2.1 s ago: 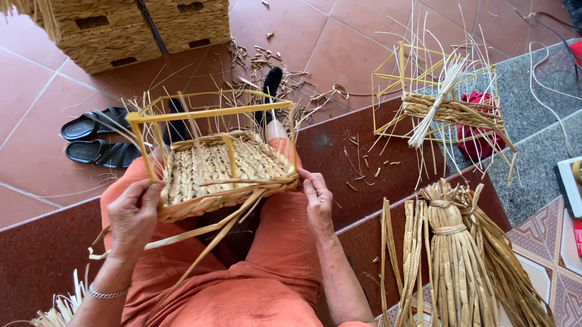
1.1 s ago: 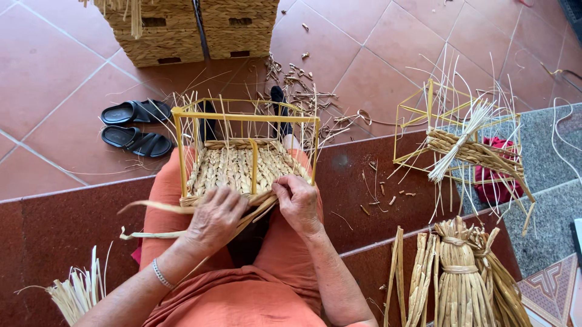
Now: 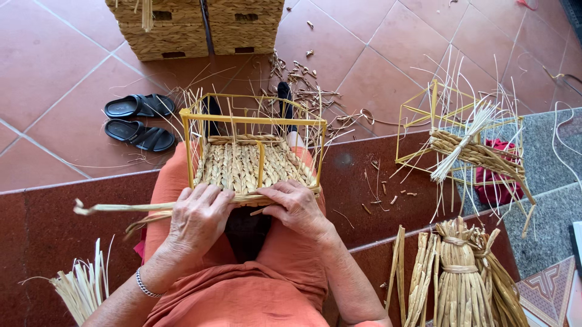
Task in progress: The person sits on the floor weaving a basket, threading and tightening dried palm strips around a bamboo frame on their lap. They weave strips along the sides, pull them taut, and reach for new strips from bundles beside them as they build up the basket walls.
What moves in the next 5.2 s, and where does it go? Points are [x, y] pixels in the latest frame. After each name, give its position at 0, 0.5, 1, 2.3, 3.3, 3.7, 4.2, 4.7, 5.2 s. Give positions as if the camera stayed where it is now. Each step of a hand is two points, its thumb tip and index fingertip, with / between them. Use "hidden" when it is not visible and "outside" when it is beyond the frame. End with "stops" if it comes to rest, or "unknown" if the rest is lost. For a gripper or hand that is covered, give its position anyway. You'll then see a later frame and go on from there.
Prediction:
left hand: [230, 204]/[230, 196] [259, 191]/[263, 175] [262, 172]/[263, 147] [243, 201]/[243, 197] [174, 233]/[173, 230] [165, 218]/[166, 210] [134, 218]/[137, 209] [197, 264]/[194, 250] [233, 233]/[240, 219]
right hand: [266, 211]/[260, 189] [272, 186]/[275, 172] [266, 187]/[264, 188] [257, 187]/[270, 171] [258, 184]/[264, 165] [259, 185]/[260, 173] [259, 181]/[261, 172] [261, 195]/[252, 187] [261, 197]/[260, 189]

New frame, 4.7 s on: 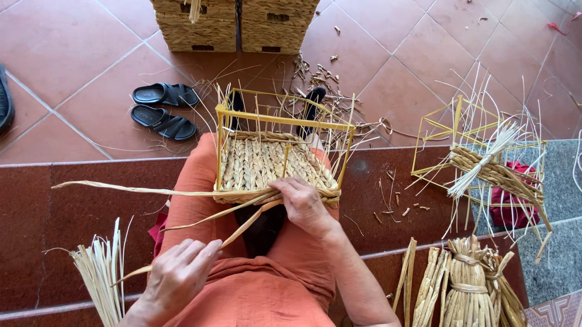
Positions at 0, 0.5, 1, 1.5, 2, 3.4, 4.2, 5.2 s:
long dried palm strip: hidden hidden hidden hidden hidden [350, 219] [99, 207] [117, 203]
left hand: [214, 252]/[212, 238] [254, 225]/[263, 212] [256, 175]/[259, 179] [261, 213]/[262, 194] [256, 194]/[254, 192] [284, 217]/[288, 205] [33, 177]/[32, 171] [223, 136]/[220, 135]
right hand: [281, 192]/[273, 183] [281, 194]/[281, 185] [279, 197]/[276, 186] [269, 190]/[267, 184] [270, 190]/[276, 189] [357, 237]/[356, 235] [275, 189]/[277, 176] [281, 191]/[284, 181]

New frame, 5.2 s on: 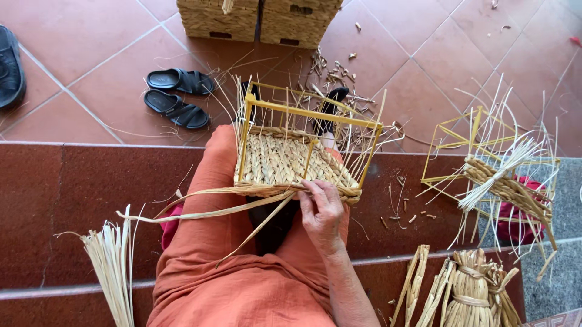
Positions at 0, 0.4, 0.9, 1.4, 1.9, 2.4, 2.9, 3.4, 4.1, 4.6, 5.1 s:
woven basket with yellow frame: [300, 154] [304, 153] [304, 155] [303, 155] [303, 156] [305, 156] [306, 155] [305, 156] [305, 158] [304, 155] [311, 160]
long dried palm strip: [137, 194] [147, 193] [146, 190] [150, 198] [138, 207] [136, 217] [149, 251] [147, 257] [141, 254] [134, 244] [214, 233]
left hand: [243, 131]/[238, 129] [266, 188]/[264, 184] [283, 189]/[280, 187] [257, 220]/[255, 198] [238, 199]/[240, 194] [271, 176]/[272, 171] [247, 181]/[267, 187] [238, 192]/[237, 170] [209, 199]/[212, 183] [195, 198]/[190, 197] [228, 164]/[231, 157]
right hand: [299, 192]/[304, 182] [290, 194]/[294, 191] [292, 189]/[296, 186] [289, 181]/[282, 174] [286, 185]/[279, 178] [285, 187]/[285, 182] [283, 182]/[281, 174] [269, 190]/[270, 185] [277, 179]/[276, 172] [283, 170]/[285, 174] [388, 231]/[388, 229]

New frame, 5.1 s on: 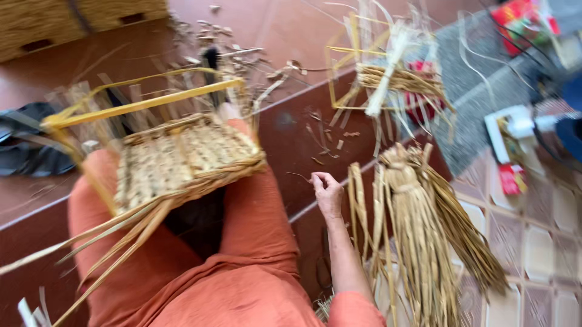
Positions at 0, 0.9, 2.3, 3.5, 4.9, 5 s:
long dried palm strip: [114, 266] [114, 266] outside outside outside outside
long dried palm strip: hidden [209, 218] [10, 279] outside [39, 300] [41, 302]
left hand: [110, 195]/[110, 186] [178, 214]/[188, 201] [167, 195]/[158, 194] [123, 218]/[121, 204] [129, 222]/[123, 223] [127, 219]/[123, 221]
right hand: [313, 172]/[313, 169] [231, 229]/[231, 225] [181, 196]/[181, 193] [166, 193]/[161, 188] [151, 194]/[163, 194] [153, 193]/[164, 194]

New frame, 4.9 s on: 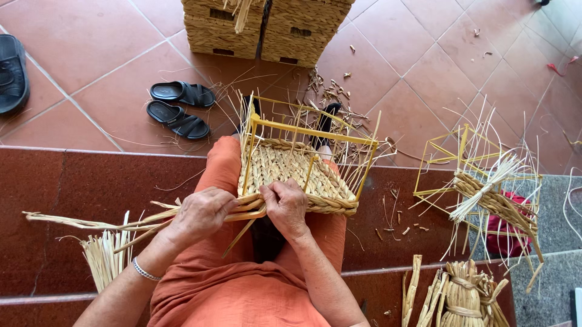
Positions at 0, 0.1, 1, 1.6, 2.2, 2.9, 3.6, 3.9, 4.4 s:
long dried palm strip: [132, 227] [131, 229] [135, 209] [228, 98] [270, 77] [285, 108] [155, 190] [147, 166] [129, 189]
long dried palm strip: [150, 221] [150, 223] [136, 202] [142, 239] stops
left hand: [236, 199]/[231, 198] [236, 196]/[231, 197] [216, 204]/[217, 197] [259, 172]/[269, 159] [246, 163]/[253, 153] [218, 163]/[221, 161] [96, 168]/[128, 166] [181, 172]/[177, 172] [243, 184]/[243, 176]
right hand: [261, 187]/[268, 192] [261, 187]/[268, 192] [255, 206]/[250, 188] [258, 175]/[266, 162] [254, 186]/[250, 182] [362, 200]/[365, 193] [342, 206]/[352, 193] [340, 198]/[355, 192] [255, 182]/[256, 175]

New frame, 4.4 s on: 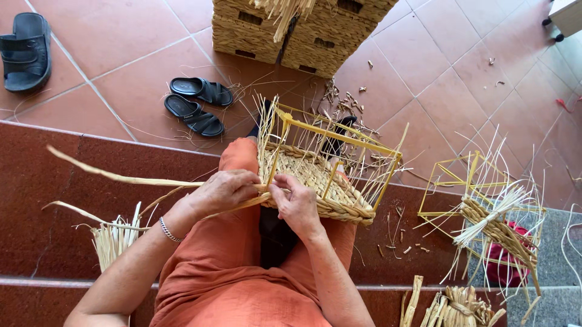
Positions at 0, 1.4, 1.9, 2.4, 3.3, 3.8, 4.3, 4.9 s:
woven basket with yellow frame: [320, 173] [322, 175] [322, 172] [326, 158] [329, 200] [334, 200] stops
long dried palm strip: [150, 182] [142, 198] [153, 177] [282, 186] [272, 222] [305, 261] [293, 254] [297, 256]
long dried palm strip: [141, 228] [144, 203] [213, 136] [305, 93] [336, 186] [355, 204] [404, 188] [418, 182]
left hand: [261, 189]/[261, 180] [249, 198]/[249, 195] [234, 177]/[234, 164] [261, 142]/[241, 115] [279, 195]/[266, 172] [348, 251]/[353, 247] [409, 257]/[414, 247] [415, 259]/[413, 252]
right hand: [272, 188]/[273, 180] [267, 187]/[265, 179] [271, 183]/[274, 175] [393, 206]/[391, 193] [387, 265]/[391, 256] stops

